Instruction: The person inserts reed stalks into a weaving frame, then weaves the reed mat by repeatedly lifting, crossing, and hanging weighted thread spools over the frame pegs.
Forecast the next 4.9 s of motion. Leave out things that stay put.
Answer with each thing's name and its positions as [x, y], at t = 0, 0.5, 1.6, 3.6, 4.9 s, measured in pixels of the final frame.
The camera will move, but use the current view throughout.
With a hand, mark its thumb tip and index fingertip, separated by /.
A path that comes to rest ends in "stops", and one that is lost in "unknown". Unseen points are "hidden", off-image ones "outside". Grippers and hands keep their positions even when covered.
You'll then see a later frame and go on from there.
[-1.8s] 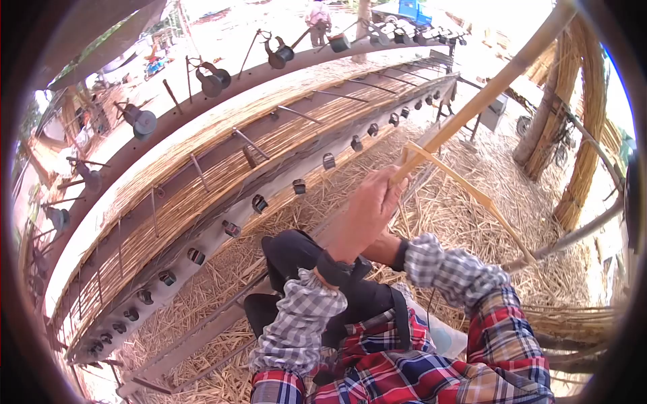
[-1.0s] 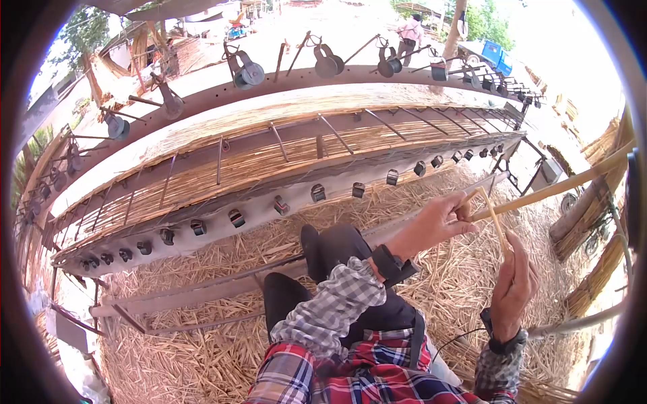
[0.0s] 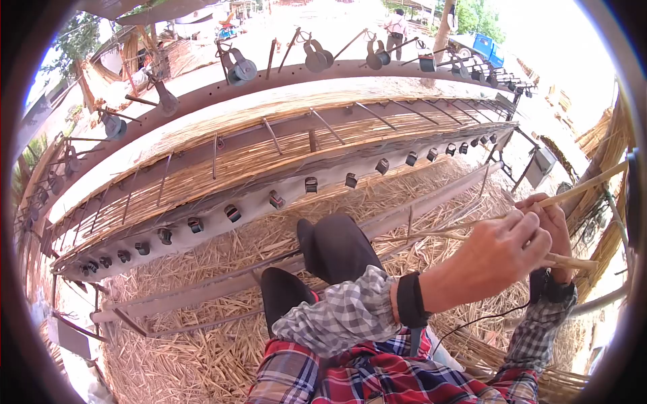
long reed stalk: [556, 199] [561, 216] [505, 117] [538, 155] [376, 249]
thin reed piece: [435, 232] [413, 243] [517, 234] hidden hidden
left hand: [541, 260]/[533, 243] [538, 249]/[544, 230] [474, 170]/[506, 154] [513, 184]/[510, 172] [173, 283]/[182, 279]
right hand: [536, 205]/[527, 205] [530, 222]/[521, 214] [592, 244]/[586, 240] [592, 232]/[605, 215] [403, 247]/[399, 238]

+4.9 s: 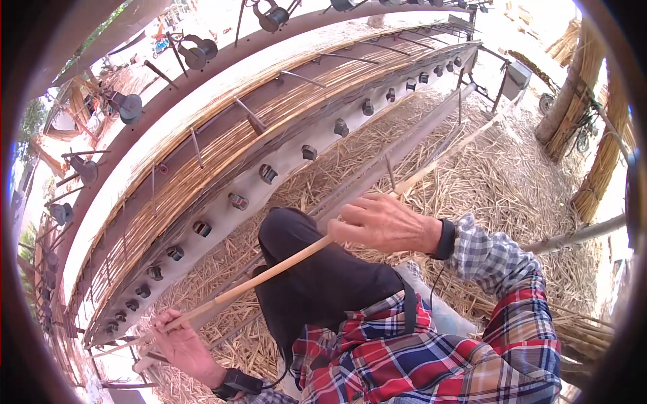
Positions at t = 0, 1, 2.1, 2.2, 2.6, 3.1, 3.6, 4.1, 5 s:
long reed stalk: [318, 245] [287, 118] hidden hidden hidden hidden hidden hidden hidden
left hand: [153, 332]/[157, 326] [148, 262]/[153, 249] [182, 248]/[192, 235] [208, 255]/[218, 244] [288, 292]/[281, 280] [290, 299]/[278, 275] [282, 310]/[265, 284] [287, 297]/[275, 275] [281, 309]/[267, 287]
right hand: [350, 235]/[340, 227] [372, 63]/[367, 58] [281, 72]/[263, 65] [268, 85]/[254, 77] [296, 234]/[278, 215] [302, 251]/[289, 213] [308, 254]/[296, 224] [307, 255]/[293, 226] [311, 262]/[295, 245]

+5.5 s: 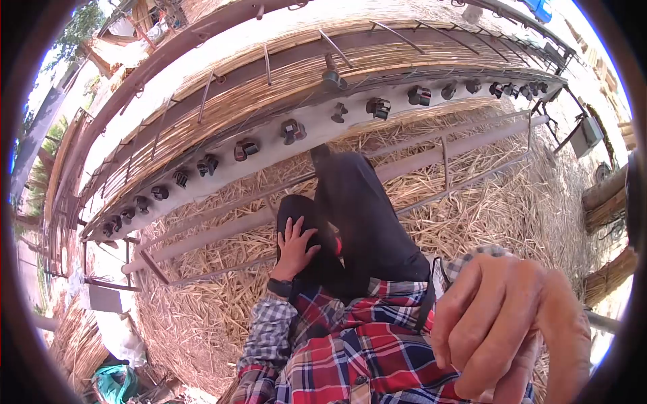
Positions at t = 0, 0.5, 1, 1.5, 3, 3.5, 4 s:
left hand: [317, 249]/[314, 230] [320, 250]/[318, 235] [320, 249]/[318, 235] [302, 204]/[305, 195] [319, 109]/[327, 108] [314, 97]/[324, 101] [306, 86]/[319, 90]
right hand: outside outside/[482, 393] outside/[501, 387] [468, 296]/[461, 307] [313, 91]/[317, 90] [319, 89]/[321, 90] [310, 97]/[310, 97]

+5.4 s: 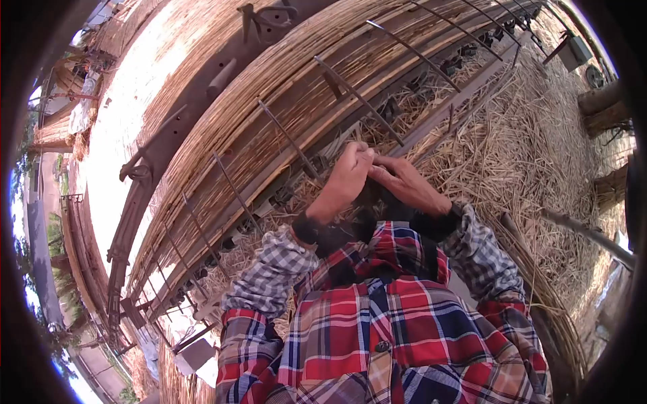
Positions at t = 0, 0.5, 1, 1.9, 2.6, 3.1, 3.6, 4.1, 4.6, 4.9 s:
dark thread spool with metal bracket: hidden [373, 192] [421, 228] [439, 249] [405, 185] [304, 112] [314, 89] [375, 154] [385, 159] [393, 159]
left hand: [370, 150]/[370, 148] [365, 162]/[369, 155] [421, 218]/[426, 209] [332, 126]/[335, 111] [310, 79]/[306, 90] [272, 73]/[293, 72] [261, 86]/[274, 91] [289, 70]/[293, 75] [293, 72]/[297, 68] [298, 80]/[303, 76]
right hand: [371, 168]/[365, 161] [440, 218]/[419, 226] [432, 228]/[432, 215] [435, 242]/[427, 231] [407, 166]/[398, 170] [307, 81]/[298, 87] [315, 69]/[304, 70] [366, 152]/[368, 152] [378, 161]/[384, 153] [385, 162]/[389, 156]

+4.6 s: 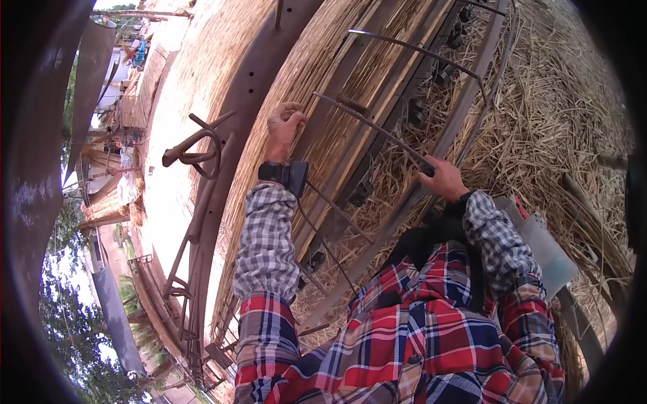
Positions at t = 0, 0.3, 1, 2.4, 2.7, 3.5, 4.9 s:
dark thread spool with metal bracket: [428, 170] [436, 167] [451, 180] [317, 126] [337, 136] [426, 199] [237, 74]
left hand: [302, 113]/[304, 107] [310, 120]/[314, 114] [314, 121]/[314, 118] [284, 152]/[300, 143] [273, 145]/[291, 143] [338, 144]/[334, 140] [347, 149]/[331, 127]
right hand: [421, 175]/[425, 163] [428, 174]/[432, 164] [444, 183]/[448, 176] [323, 103]/[306, 115] [328, 118]/[312, 128] [416, 204]/[419, 194] [194, 104]/[213, 88]

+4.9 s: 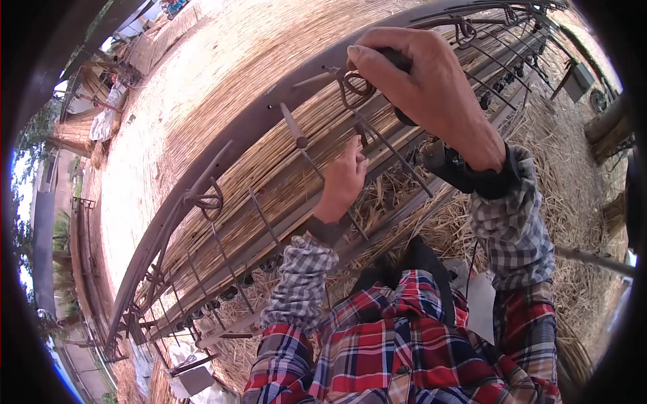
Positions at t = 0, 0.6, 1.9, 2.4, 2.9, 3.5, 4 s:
dark thread spool with metal bracket: [394, 63] [366, 121] stops
dark thread spool with metal bracket: hidden hidden [464, 193] [463, 199] [497, 216] [463, 183] [387, 116]
left hand: [366, 162]/[359, 139] [373, 181]/[363, 158] [456, 171]/[457, 171] [454, 173]/[454, 166] [405, 122]/[408, 112] [392, 89]/[390, 105] [363, 91]/[377, 92]
right hand: [364, 57]/[363, 57] [400, 142]/[404, 97] [472, 179]/[455, 177] [466, 176]/[454, 176] [494, 191]/[475, 206] [466, 161]/[456, 173] [386, 93]/[379, 98]

